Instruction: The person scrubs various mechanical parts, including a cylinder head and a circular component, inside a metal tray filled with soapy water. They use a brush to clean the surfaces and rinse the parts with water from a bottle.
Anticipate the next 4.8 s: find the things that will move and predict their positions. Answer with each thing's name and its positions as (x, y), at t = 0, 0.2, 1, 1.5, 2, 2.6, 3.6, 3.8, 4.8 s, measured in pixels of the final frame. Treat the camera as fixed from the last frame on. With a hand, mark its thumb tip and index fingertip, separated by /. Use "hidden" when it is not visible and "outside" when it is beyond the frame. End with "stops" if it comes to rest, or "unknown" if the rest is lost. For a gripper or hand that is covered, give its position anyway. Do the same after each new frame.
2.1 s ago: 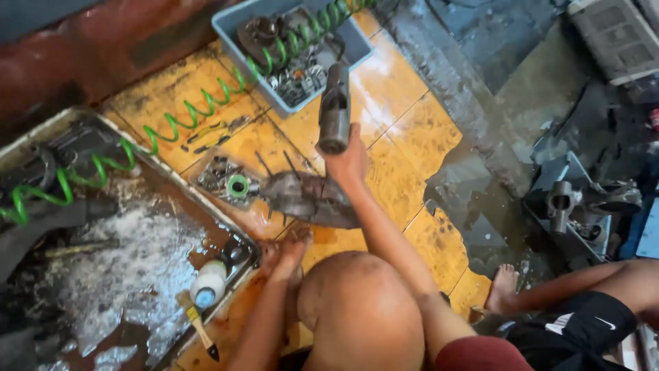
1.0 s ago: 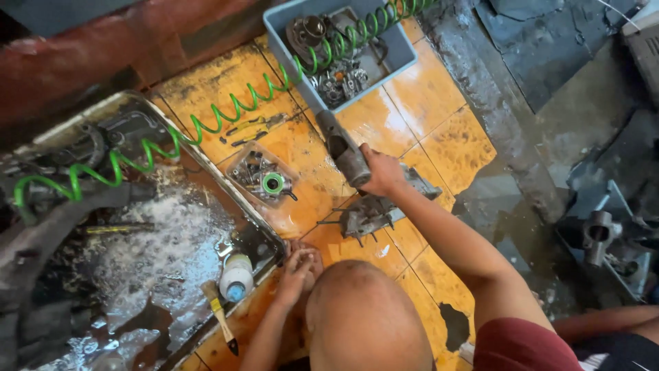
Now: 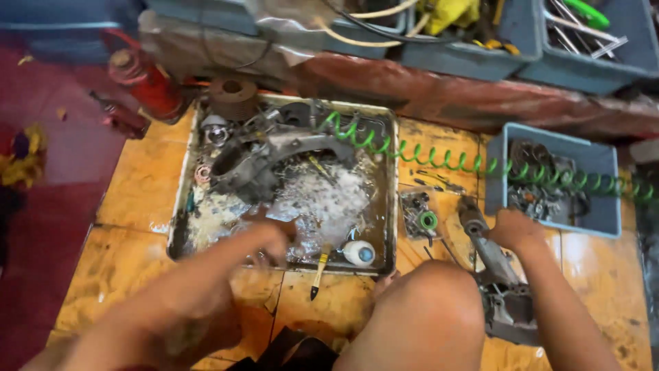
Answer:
large greasy grey crankcase half: (268, 160) (268, 160) (279, 159) (274, 161) (281, 173) (282, 169) (292, 185) stops
paintbrush with yellow, black-tipped handle: (320, 271) (320, 271) (320, 271) (325, 256) (302, 260) (287, 191) (293, 203) (304, 202) (300, 204)
round metal clutch with central gear: hidden (241, 231) (241, 231) hidden hidden hidden (236, 214) (241, 214) (226, 206)
left hand: (273, 266)/(270, 268) (235, 175)/(228, 172) (241, 182)/(234, 178) (246, 199)/(241, 191) (252, 222)/(253, 208) (229, 191)/(223, 193) (250, 209)/(249, 215) (247, 227)/(250, 230) (248, 227)/(236, 201)
right hand: (482, 236)/(500, 225) (408, 199)/(412, 174) (318, 283)/(320, 276) (330, 288)/(317, 273) (303, 263)/(298, 256) (255, 197)/(283, 190) (275, 208)/(288, 200) (291, 208)/(300, 197) (288, 207)/(297, 198)

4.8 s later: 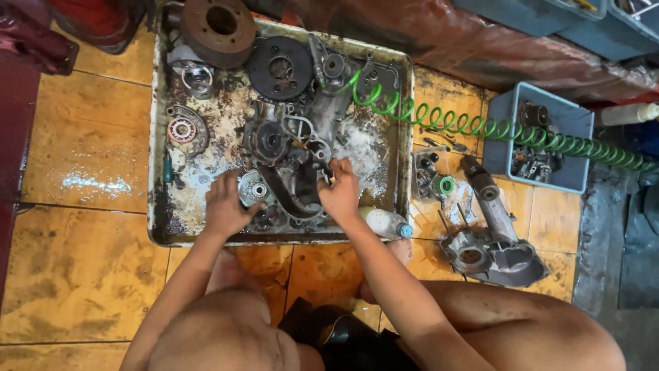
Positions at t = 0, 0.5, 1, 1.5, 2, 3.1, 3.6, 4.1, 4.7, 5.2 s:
large greasy grey crankcase half: (299, 146) (300, 142) (299, 145) (303, 143) (305, 141) (314, 162) (314, 191) (327, 185) stops
paintbrush with yellow, black-tipped handle: (327, 175) (330, 174) (331, 174) (335, 176) (339, 178) (359, 187) (365, 206) (368, 200) (365, 192) (363, 195)
round metal clutch with central gear: (255, 190) (253, 188) (204, 177) (212, 172) stops
air blow gun on green coiled hose: (338, 89) (338, 89) (338, 89) (338, 89) (338, 89) (338, 89) (338, 89) (313, 122) (320, 103) (293, 36)
left hand: (264, 202)/(243, 171) (261, 193)/(247, 183) (220, 184)/(192, 166) (248, 128)/(232, 109) (275, 97)/(267, 94) (264, 123)/(259, 125) (266, 174)/(260, 179) (296, 134)/(291, 118) (323, 122)/(317, 105) (307, 48)/(302, 40)
right hand: (321, 182)/(328, 169) (322, 182)/(329, 166) (324, 181)/(328, 172) (328, 178)/(330, 174) (332, 183)/(336, 181) (353, 194)/(353, 188) (353, 212)/(352, 203) (363, 206)/(361, 195) (369, 202)/(361, 186) (367, 206)/(359, 190)

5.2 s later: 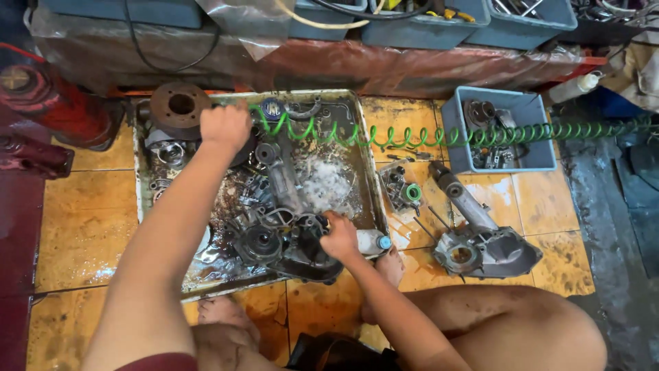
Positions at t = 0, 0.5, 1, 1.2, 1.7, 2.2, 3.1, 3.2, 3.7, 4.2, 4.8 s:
large greasy grey crankcase half: (286, 222) (288, 221) (284, 223) (282, 224) (284, 226) (279, 230) (245, 235) (245, 232) (243, 214) (249, 206) (249, 206)
paintbrush with yellow, black-tipped handle: (325, 226) (327, 225) hidden hidden hidden hidden (304, 239) (301, 227) (295, 194) (305, 225) (319, 271)
round metal clutch with central gear: (204, 239) (204, 239) (204, 239) (204, 239) (204, 239) (204, 239) (204, 239) (204, 239) (204, 239) (167, 248) (177, 249)
air blow gun on green coiled hose: (229, 111) (340, 132) (328, 155) stops
left hand: (242, 117)/(238, 111) (319, 118)/(322, 98) (282, 159)/(262, 150) (282, 145)/(256, 144) (284, 155)/(266, 147) (287, 168)/(262, 158) (202, 187)/(187, 190) (190, 184)/(176, 193) (166, 167)/(149, 180) (183, 253)/(173, 238) (182, 260)/(167, 243)
right hand: (330, 234)/(320, 222) (330, 235)/(323, 223) (329, 242)/(321, 221) (333, 252)/(340, 229) (331, 273)/(338, 247) (331, 274)/(332, 243) (304, 247)/(294, 225) (296, 231)/(289, 217) (299, 200)/(293, 191) (349, 227)/(329, 215) (318, 281)/(308, 270)

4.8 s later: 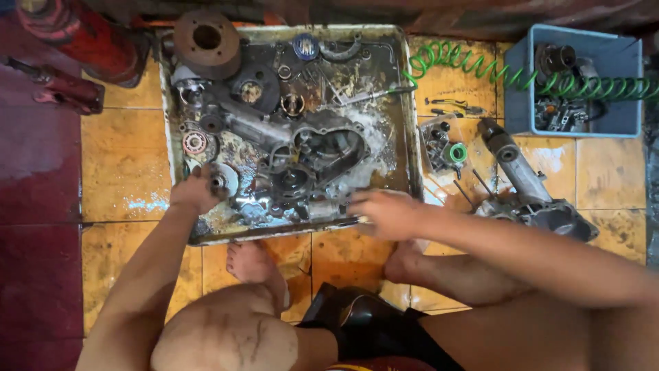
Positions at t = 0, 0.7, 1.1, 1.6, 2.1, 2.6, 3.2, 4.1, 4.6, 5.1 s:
paintbrush with yellow, black-tipped handle: (362, 218) (231, 214) (243, 217) (244, 217) (252, 220) (270, 253) (314, 209) (306, 212) (309, 204) (314, 201)
round metal clutch with central gear: (219, 181) (209, 181) (215, 185) (216, 188) (206, 198) (273, 205) (291, 193) (282, 201) (284, 190) (289, 181)
left hand: (222, 193)/(207, 174) (222, 200)/(214, 161) (229, 204)/(224, 168) (220, 204)/(219, 169) (220, 221)/(203, 182) (280, 238)/(281, 181) (306, 209)/(288, 186) (273, 214)/(274, 201) (278, 204)/(279, 189) (285, 191)/(285, 179)
right hand: (360, 228)/(350, 215) (217, 221)/(227, 213) (231, 224)/(236, 214) (231, 225)/(236, 220) (235, 232)/(239, 231) (283, 188)/(267, 214) (308, 183)/(314, 188) (293, 212)/(298, 197) (297, 200)/(303, 183) (299, 194)/(312, 179)

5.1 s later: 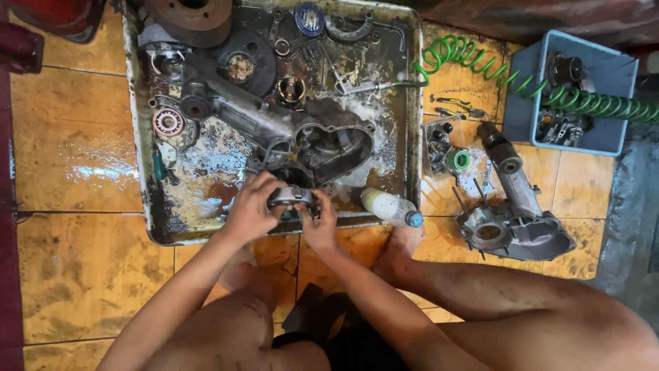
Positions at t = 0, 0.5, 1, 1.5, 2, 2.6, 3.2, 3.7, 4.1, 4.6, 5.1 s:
paintbrush with yellow, black-tipped handle: (314, 214) (314, 210) (316, 207) (314, 212) (310, 245) (321, 252) (342, 215) (378, 176) (353, 190) (352, 185) (342, 156)
round metal clutch with central gear: (292, 198) (293, 190) (289, 188) (291, 197) (295, 206) (319, 207) (338, 175) (348, 165) (343, 169) (346, 170) (343, 147)
left hand: (284, 204)/(285, 191) (284, 200)/(283, 188) (285, 199)/(269, 187) (280, 214)/(275, 198) (289, 222)/(296, 218) (293, 222)/(280, 202) (317, 184)/(309, 159) (336, 173)/(328, 157) (330, 179)/(322, 167) (332, 184)/(322, 166) (308, 186)/(313, 177)
right hand: (297, 205)/(314, 190) (296, 198)/(314, 184) (296, 194)/(310, 184) (299, 202)/(312, 183) (307, 203)/(310, 212) (336, 215)/(336, 222) (358, 177)/(357, 175) (373, 163)/(370, 160) (338, 197)/(353, 169) (331, 194)/(345, 171) (325, 164)/(342, 149)

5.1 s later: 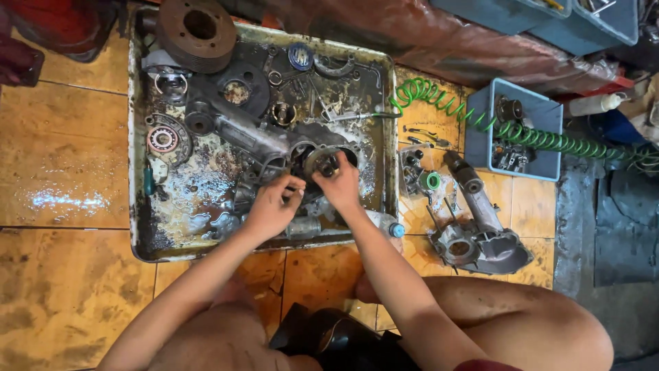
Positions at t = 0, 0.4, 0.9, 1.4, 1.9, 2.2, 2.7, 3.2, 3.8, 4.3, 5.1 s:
paintbrush with yellow, black-tipped handle: (328, 168) (326, 165) (313, 209) (279, 211) (276, 207) (275, 208) (286, 224) (316, 226) (299, 219) (307, 223) (307, 211)
round metal clutch with central gear: (326, 165) (326, 160) (309, 201) (277, 202) (277, 200) (275, 200) (276, 194) (276, 194) (259, 184) stops
left hand: (299, 193)/(304, 186) (287, 186)/(291, 183) (225, 183)/(223, 179) (250, 219)/(248, 204) (252, 211)/(247, 202) (252, 208)/(249, 205) (250, 205)/(243, 199) (195, 175)/(189, 164) (279, 207)/(259, 202) (283, 203)/(256, 199) (274, 190)/(241, 190)
right hand: (313, 175)/(328, 163) (310, 171)/(328, 155) (294, 212)/(307, 196) (267, 213)/(279, 199) (268, 209)/(279, 193) (268, 210)/(278, 191) (278, 223)/(285, 212) (307, 231)/(309, 225) (291, 226)/(295, 218) (303, 231)/(304, 222) (292, 216)/(293, 206)

